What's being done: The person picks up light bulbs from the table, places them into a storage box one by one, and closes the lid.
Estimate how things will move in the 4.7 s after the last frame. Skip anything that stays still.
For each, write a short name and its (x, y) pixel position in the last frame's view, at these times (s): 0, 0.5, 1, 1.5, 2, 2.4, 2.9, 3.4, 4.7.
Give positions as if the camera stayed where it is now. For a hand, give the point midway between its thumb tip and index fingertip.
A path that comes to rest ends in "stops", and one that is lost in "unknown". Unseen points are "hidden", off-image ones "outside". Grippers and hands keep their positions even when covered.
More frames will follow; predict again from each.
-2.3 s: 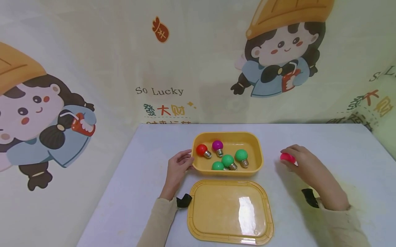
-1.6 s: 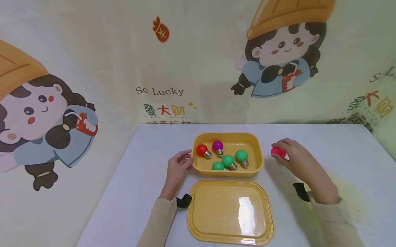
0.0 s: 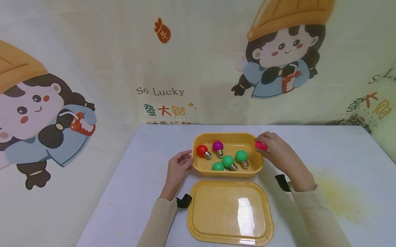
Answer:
pink light bulb: (262, 146) (255, 145) (249, 147) (246, 148) (244, 148) (242, 148) (241, 148) (243, 149) (249, 148)
left hand: (193, 156) (193, 156) (193, 156) (193, 156) (193, 156) (193, 156) (193, 155) (193, 156) (184, 163)
right hand: (258, 148) (251, 147) (245, 149) (242, 151) (240, 150) (239, 149) (238, 149) (241, 149) (256, 161)

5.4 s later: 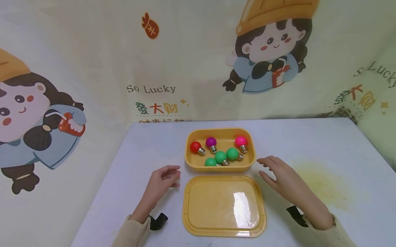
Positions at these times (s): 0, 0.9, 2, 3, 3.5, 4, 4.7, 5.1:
yellow plastic box lid: (224, 206) (224, 206) (224, 205) (224, 204) (226, 204) (227, 202) (228, 197) (226, 190)
left hand: (179, 174) (183, 187) (185, 190) (185, 187) (187, 188) (187, 186) (185, 183) (183, 178)
right hand: (259, 170) (255, 188) (256, 190) (257, 189) (260, 187) (263, 185) (265, 181) (267, 177)

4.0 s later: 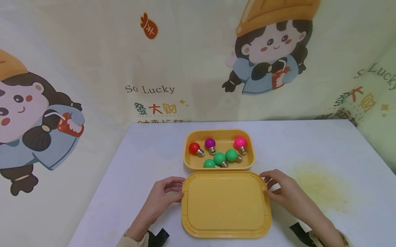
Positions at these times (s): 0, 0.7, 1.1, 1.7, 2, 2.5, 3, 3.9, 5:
yellow plastic box lid: (226, 204) (226, 199) (225, 193) (222, 181) (220, 176) (219, 171) (221, 168) (224, 162) (224, 163)
left hand: (185, 188) (183, 185) (181, 180) (175, 173) (172, 172) (166, 172) (168, 170) (175, 163) (178, 162)
right hand: (262, 187) (264, 184) (267, 179) (266, 174) (268, 176) (272, 176) (273, 173) (275, 167) (268, 171)

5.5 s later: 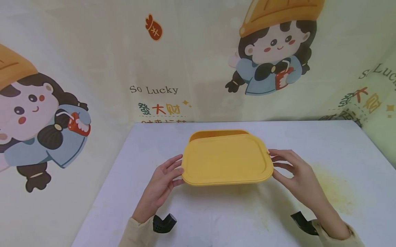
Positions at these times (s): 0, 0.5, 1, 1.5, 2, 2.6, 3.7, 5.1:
yellow plastic box lid: (227, 160) (227, 159) (226, 160) (224, 158) (223, 154) (221, 150) (220, 147) (222, 149)
left hand: (182, 163) (182, 163) (182, 163) (182, 162) (182, 158) (183, 152) (185, 148) (188, 149)
right hand: (271, 164) (272, 159) (271, 162) (267, 160) (263, 157) (261, 153) (255, 150) (255, 151)

